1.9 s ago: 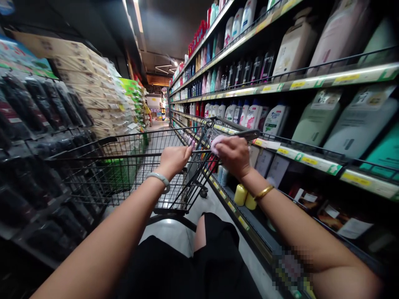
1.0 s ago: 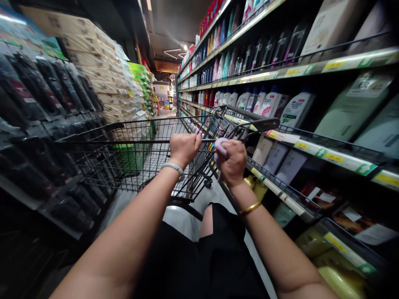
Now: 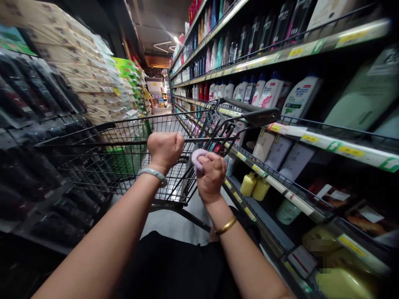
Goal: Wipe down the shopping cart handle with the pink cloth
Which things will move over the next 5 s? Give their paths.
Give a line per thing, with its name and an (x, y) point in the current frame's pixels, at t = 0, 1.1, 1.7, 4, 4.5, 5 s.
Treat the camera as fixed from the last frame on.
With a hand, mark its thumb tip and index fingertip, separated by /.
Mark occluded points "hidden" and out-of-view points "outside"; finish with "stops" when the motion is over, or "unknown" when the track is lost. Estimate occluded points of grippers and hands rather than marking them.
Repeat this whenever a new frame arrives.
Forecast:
black wire shopping cart: (142, 158) (162, 150) (163, 147) (178, 138) (160, 152) (131, 156)
pink cloth: (198, 159) (186, 190) (176, 195) (170, 181) (166, 197) (159, 201)
left hand: (180, 133)/(177, 147) (221, 157)/(203, 137) (215, 160)/(195, 139) (156, 154)/(133, 134) (157, 156)/(129, 138) (151, 162)/(122, 139)
right hand: (198, 163)/(194, 159) (176, 195)/(171, 194) (172, 200)/(168, 195) (176, 160)/(179, 153) (166, 165)/(172, 154) (164, 154)/(172, 146)

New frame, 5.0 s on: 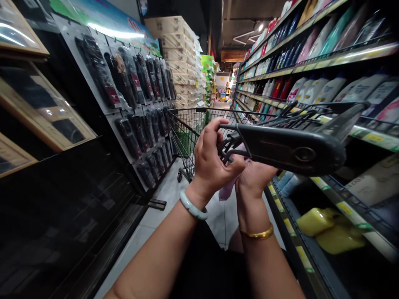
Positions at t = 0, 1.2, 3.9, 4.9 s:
black wire shopping cart: (234, 141) (206, 134) (225, 176) (215, 181)
pink cloth: (227, 188) (211, 185) (180, 90) (252, 145)
left hand: (253, 153)/(229, 123) (197, 150)/(187, 122) (166, 123)/(176, 139) (144, 121)/(171, 136)
right hand: (245, 147)/(253, 140) (222, 149)/(230, 142) (192, 100)/(184, 99) (219, 102)/(223, 109)

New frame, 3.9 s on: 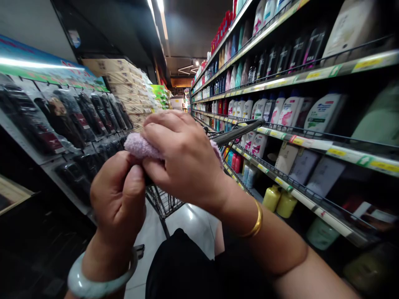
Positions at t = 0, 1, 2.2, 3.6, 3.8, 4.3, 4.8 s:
black wire shopping cart: (181, 187) (176, 192) (167, 197) (167, 184) (169, 183) (174, 185) (173, 187)
pink cloth: (142, 147) (197, 163) (191, 163) (209, 157) (234, 150) (238, 152) (239, 145)
left hand: (137, 168)/(145, 174) (120, 169)/(141, 173) (158, 138)/(154, 151) (134, 143)/(132, 160) (127, 142)/(123, 163) (122, 143)/(112, 169) (192, 138)/(183, 152)
right hand: (150, 152)/(145, 150) (169, 143)/(174, 144) (171, 139)/(174, 135) (178, 133)/(187, 136) (198, 128)/(207, 134) (209, 126)/(217, 132) (230, 142)/(226, 129)

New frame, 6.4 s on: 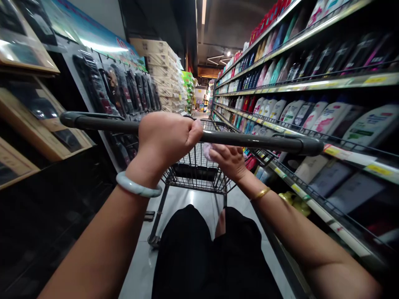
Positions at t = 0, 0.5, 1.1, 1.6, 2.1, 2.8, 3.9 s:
black wire shopping cart: (196, 164) (197, 165) (199, 165) (204, 163) (205, 160) (201, 159) (196, 157)
pink cloth: (208, 152) (222, 157) (230, 172) (245, 129) (258, 134) (270, 140) (251, 136)
left hand: (198, 120)/(185, 139) (198, 121)/(186, 139) (196, 120)/(185, 139) (198, 120)/(185, 140) (203, 119)/(192, 134) (198, 116)/(188, 131) (204, 114)/(196, 128)
right hand: (215, 155)/(207, 153) (224, 161)/(217, 159) (238, 173)/(230, 172) (235, 118)/(241, 103) unknown

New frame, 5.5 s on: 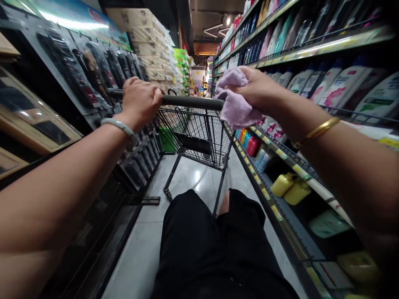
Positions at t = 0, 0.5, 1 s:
pink cloth: (236, 101) (220, 106) (216, 120)
right hand: (221, 90)/(221, 85) (205, 92)/(212, 86) (212, 114)/(220, 98)

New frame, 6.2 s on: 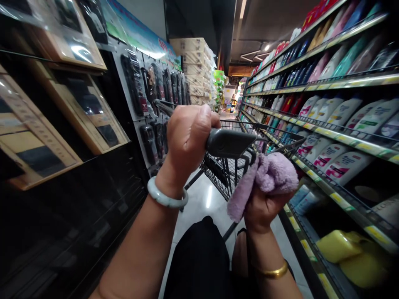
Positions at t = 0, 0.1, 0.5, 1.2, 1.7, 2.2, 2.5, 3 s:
black wire shopping cart: (231, 162) (231, 160) (221, 160) (224, 169) (231, 171) (228, 163) (231, 171) (237, 170)
pink cloth: (269, 177) (264, 177) (267, 173) (258, 161) (255, 165) (253, 158) (243, 156) (236, 153)
left hand: (208, 101)/(215, 138) (207, 101)/(215, 138) (206, 101)/(213, 140) (174, 101)/(183, 133) (170, 104)/(168, 128) unknown
right hand: (253, 179)/(276, 168) (250, 181)/(271, 173) (253, 173)/(272, 167) (259, 145)/(254, 138) (234, 137)/(245, 148) (237, 134)/(248, 144) (232, 131)/(240, 140) (217, 134)/(220, 137)

